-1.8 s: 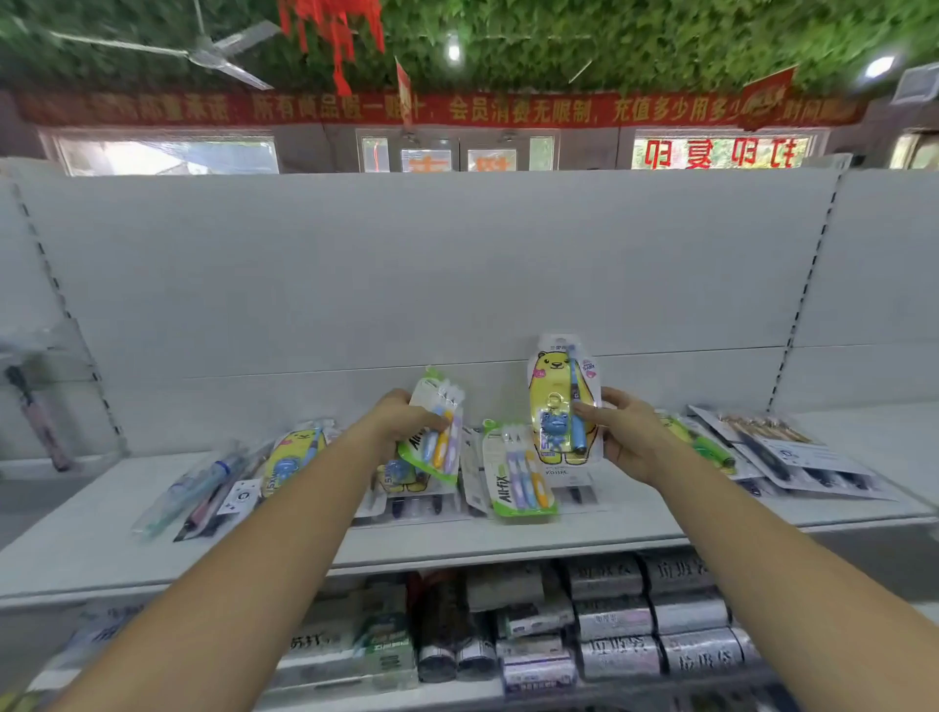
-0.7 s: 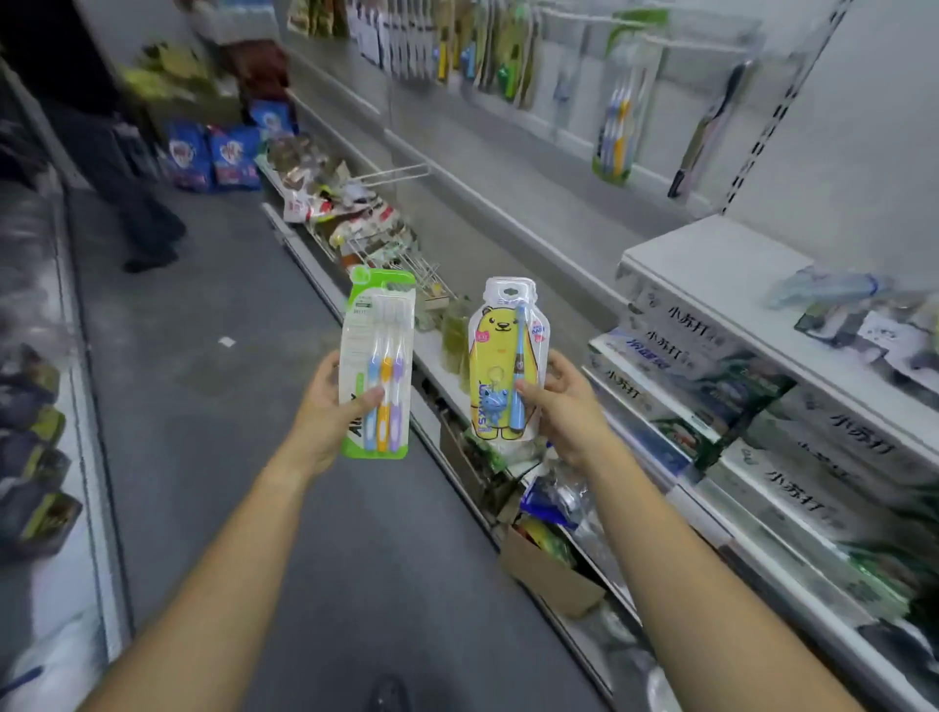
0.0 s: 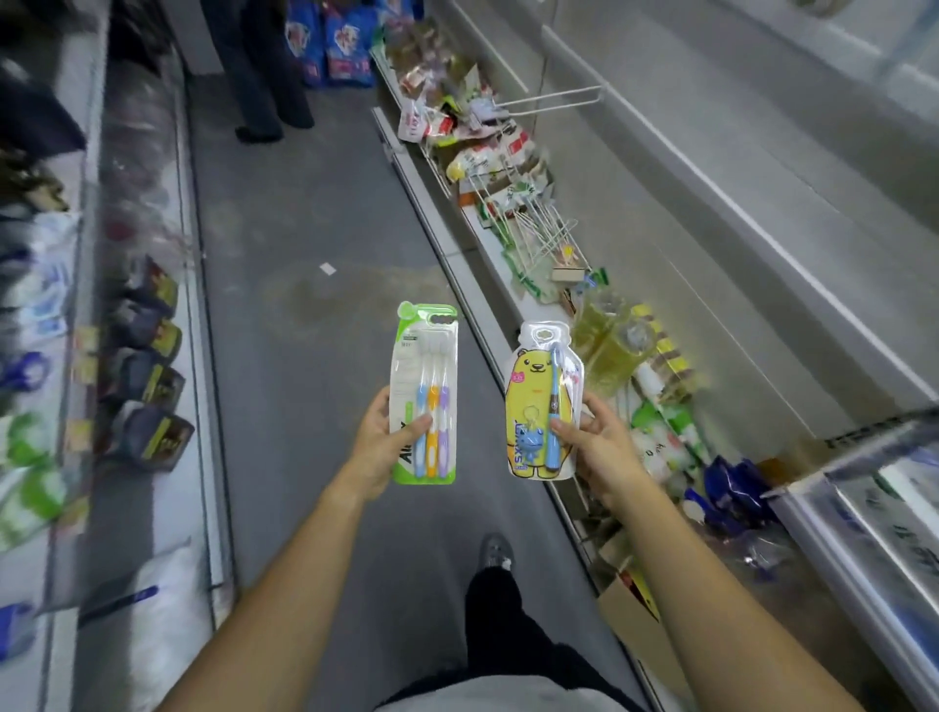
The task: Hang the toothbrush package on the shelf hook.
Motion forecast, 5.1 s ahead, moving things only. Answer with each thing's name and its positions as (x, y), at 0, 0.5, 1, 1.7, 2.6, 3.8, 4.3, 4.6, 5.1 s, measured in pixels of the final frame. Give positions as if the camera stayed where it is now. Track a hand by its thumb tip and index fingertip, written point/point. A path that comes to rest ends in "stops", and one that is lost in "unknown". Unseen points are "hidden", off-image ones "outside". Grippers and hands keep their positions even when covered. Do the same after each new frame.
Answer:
green All-fix three-toothbrush pack (orange brush in middle): (424, 393) (372, 288) (350, 185) (408, 68) (577, 11) (619, 26) outside outside outside
yellow bear children's pack with blue toothbrush: (543, 401) (466, 283) (426, 177) (459, 94) (624, 51) outside outside outside outside
left hand: (430, 421)/(418, 395) (380, 302)/(364, 289) (354, 191)/(347, 188) (402, 72)/(412, 78) (556, 25)/(586, 18) (632, 1)/(648, 34) outside outside/(634, 8) outside
right hand: (549, 429)/(555, 399) (471, 300)/(475, 281) (415, 171)/(440, 188) (444, 83)/(477, 108) (581, 32)/(653, 87) outside outside (613, 0)/(644, 1) outside/(712, 41)

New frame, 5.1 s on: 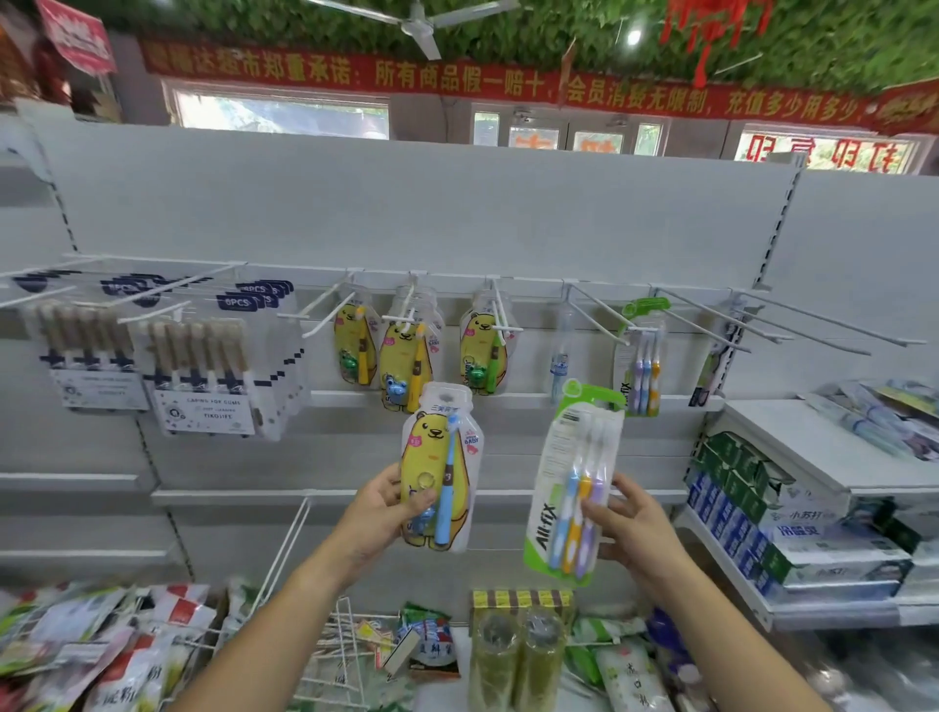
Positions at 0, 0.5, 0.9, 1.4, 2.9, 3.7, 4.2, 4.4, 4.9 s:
green All-fix three-toothbrush pack (orange brush in middle): (575, 482) (660, 475) (677, 475) (698, 483) (678, 482) (694, 484) (694, 485) (693, 487) (680, 480)
yellow bear children's pack with blue toothbrush: (440, 468) (357, 440) (378, 447) (399, 440) (375, 445) (391, 434) (398, 428) (403, 422) (406, 420)
left hand: (446, 496)/(435, 469) (357, 454)/(350, 433) (384, 464)/(367, 442) (395, 458)/(386, 433) (378, 467)/(362, 437) (397, 454)/(376, 429) (407, 447)/(383, 421) (412, 442)/(386, 417) (417, 437)/(391, 413)
right hand: (573, 506)/(579, 479) (666, 508)/(657, 480) (684, 507)/(678, 475) (710, 514)/(700, 484) (693, 517)/(680, 483) (708, 516)/(694, 482) (707, 517)/(695, 481) (704, 517)/(693, 481) (688, 508)/(677, 478)

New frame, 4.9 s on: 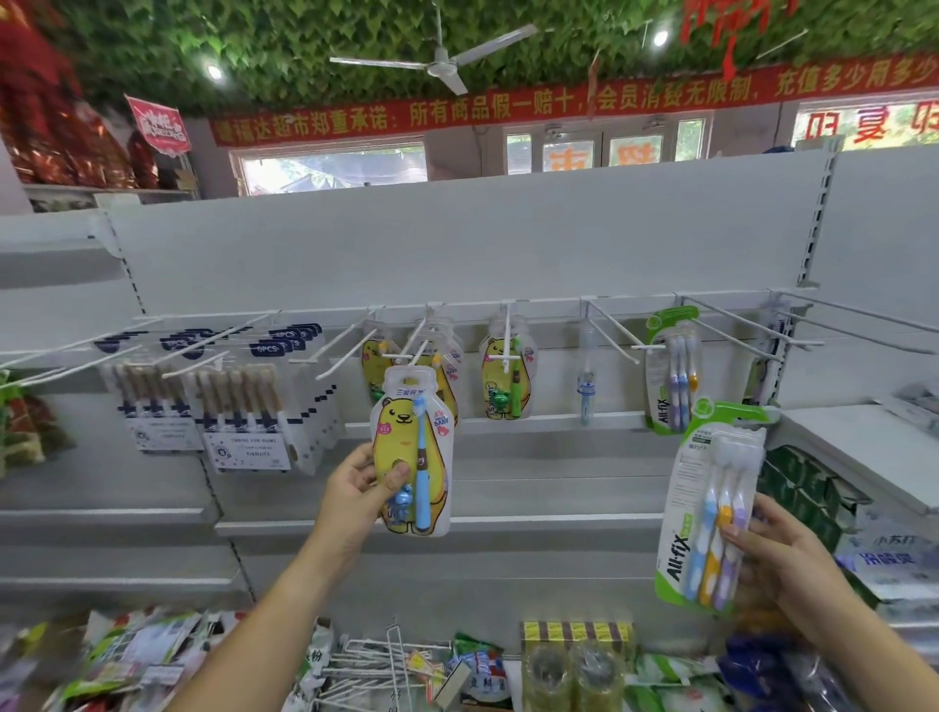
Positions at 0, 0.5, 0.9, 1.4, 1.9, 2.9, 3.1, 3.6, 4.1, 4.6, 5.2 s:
green All-fix three-toothbrush pack (orange brush in middle): (713, 505) (707, 504) (725, 509) (742, 493) (778, 469) (692, 389) (677, 380) (681, 377) (688, 378) (688, 378) hidden
yellow bear children's pack with blue toothbrush: (412, 452) (406, 442) (408, 437) (417, 429) (423, 416) (433, 384) (436, 381) (434, 381) (441, 381) hidden hidden
left hand: (417, 470)/(403, 446) (412, 458)/(400, 439) (416, 449)/(405, 436) (417, 438)/(413, 425) (419, 425)/(418, 412) (430, 396)/(415, 384) (432, 394)/(420, 387) (429, 415)/(419, 426) (594, 473)/(558, 459) outside/(888, 561) outside
right hand: (723, 538)/(712, 503) (720, 535)/(713, 499) (739, 542)/(728, 504) (760, 534)/(744, 481) (789, 487)/(777, 457) (696, 397)/(694, 389) (683, 391)/(683, 382) (687, 394)/(705, 401) (722, 474)/(757, 455) outside outside

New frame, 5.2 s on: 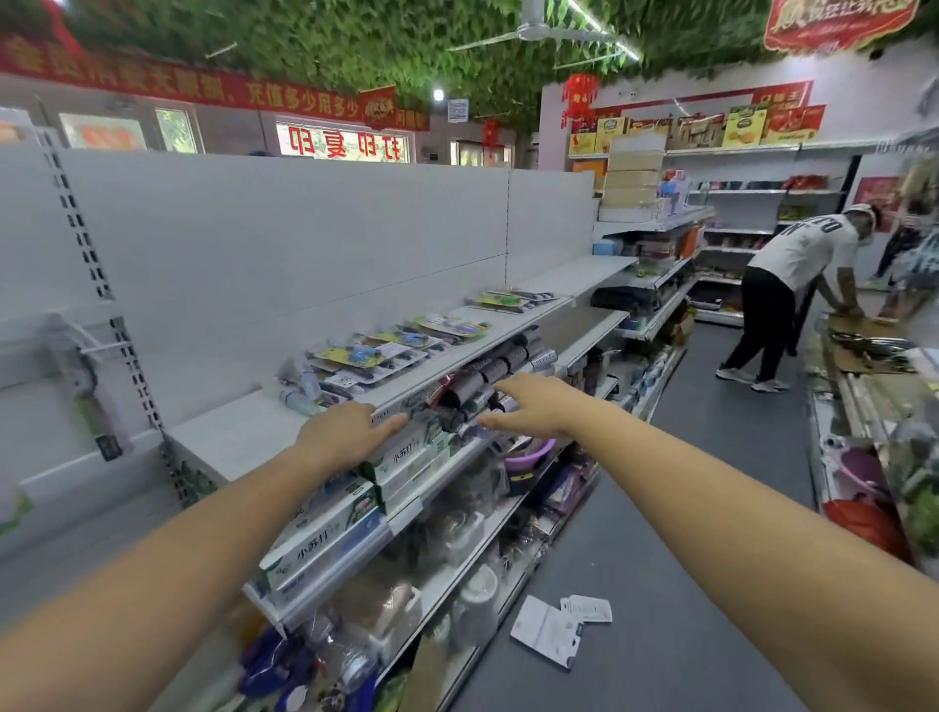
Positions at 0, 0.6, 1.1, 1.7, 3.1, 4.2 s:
green All-fix three-toothbrush pack (blue brush in middle): (445, 326) (445, 326) (445, 326) (445, 326) (449, 331) (459, 314)
left hand: (408, 414)/(368, 420) (359, 348)/(330, 375) (356, 321)/(337, 349) (405, 301)/(393, 320) (414, 321)/(419, 321) (435, 326)/(436, 325)
right hand: (477, 418)/(499, 385) (438, 347)/(446, 331) (442, 313)/(444, 309) (476, 308)/(487, 310) (461, 319)/(475, 312) (475, 307)/(477, 309)

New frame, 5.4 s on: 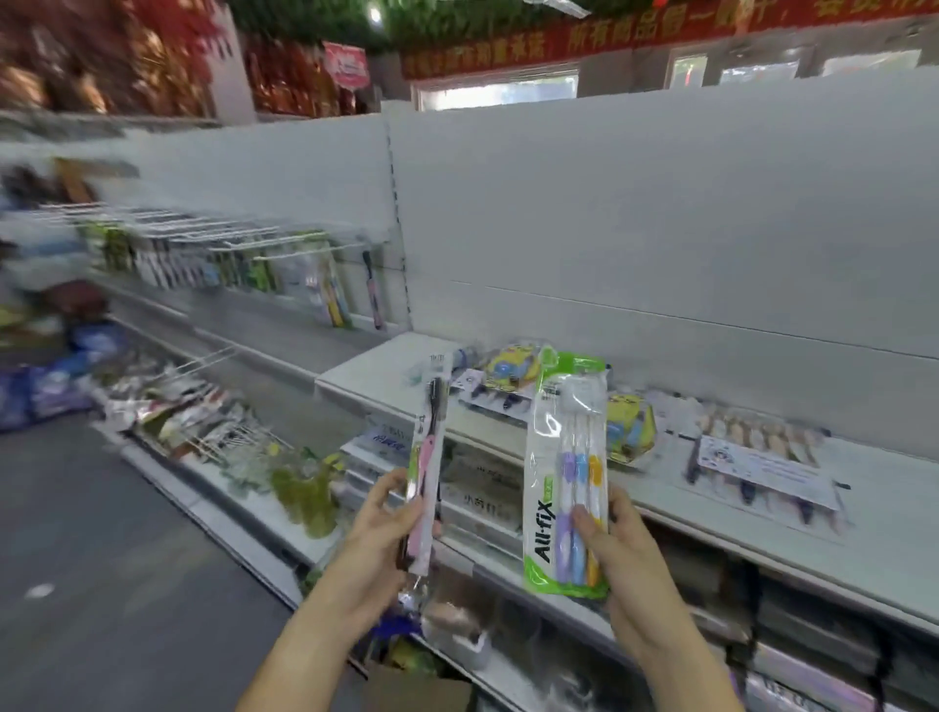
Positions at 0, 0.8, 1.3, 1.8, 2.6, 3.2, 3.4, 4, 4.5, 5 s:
green All-fix three-toothbrush pack (blue brush in middle): (566, 473) (200, 629) (186, 605) (197, 508) (217, 448) (228, 362) (231, 356) (231, 378) (245, 393) (247, 392)
slim single black-and-pink toothbrush pack: (428, 462) (13, 697) (39, 627) (80, 506) (144, 399) (142, 326) (142, 321) (203, 335) (253, 336) (269, 316)
left hand: (437, 502)/(423, 476) outside/(60, 711) (68, 674)/(73, 657) (94, 548)/(96, 532) (156, 429)/(171, 415) (162, 356)/(170, 339) (162, 349)/(169, 331) (209, 361)/(224, 344) (253, 364)/(264, 346) (273, 344)/(277, 325)
right hand: (569, 510)/(571, 481) (168, 682)/(196, 641) (164, 636)/(183, 609) (178, 524)/(194, 506) (180, 460)/(207, 445) (192, 380)/(212, 364) (193, 374)/(216, 359) (174, 389)/(226, 383) (166, 399)/(256, 401) (169, 398)/(257, 398)

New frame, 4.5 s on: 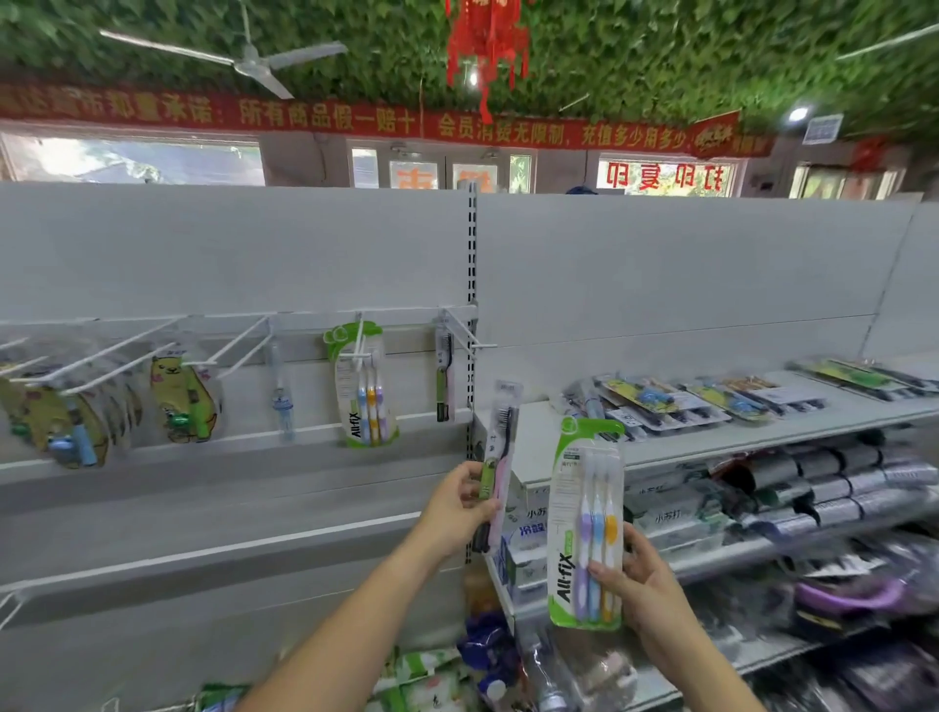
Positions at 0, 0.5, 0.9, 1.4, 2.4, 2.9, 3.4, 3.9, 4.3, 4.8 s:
green All-fix three-toothbrush pack (blue brush in middle): (587, 523) (576, 523) (555, 529) (543, 522) (422, 484) (367, 489) (318, 486) (322, 471) (344, 476) (346, 455)
slim single black-and-pink toothbrush pack: (497, 465) (489, 433) (487, 429) (461, 403) (460, 410) (460, 410) (460, 410) (469, 421) (476, 425) (463, 423)
left hand: (501, 502)/(496, 474) (496, 468)/(490, 442) (493, 458)/(487, 433) (471, 449)/(465, 431) (385, 463)/(411, 474) (373, 544)/(362, 498) (329, 545)/(320, 485) (342, 509)/(311, 467) (351, 520)/(332, 473) (351, 491)/(337, 452)
right hand: (585, 578)/(591, 527) (578, 578)/(577, 526) (553, 579)/(559, 534) (546, 572)/(552, 526) (431, 535)/(434, 494) (413, 516)/(412, 479) (467, 430)/(487, 392) (462, 452)/(462, 426) (471, 462)/(468, 438) (463, 457)/(461, 441)

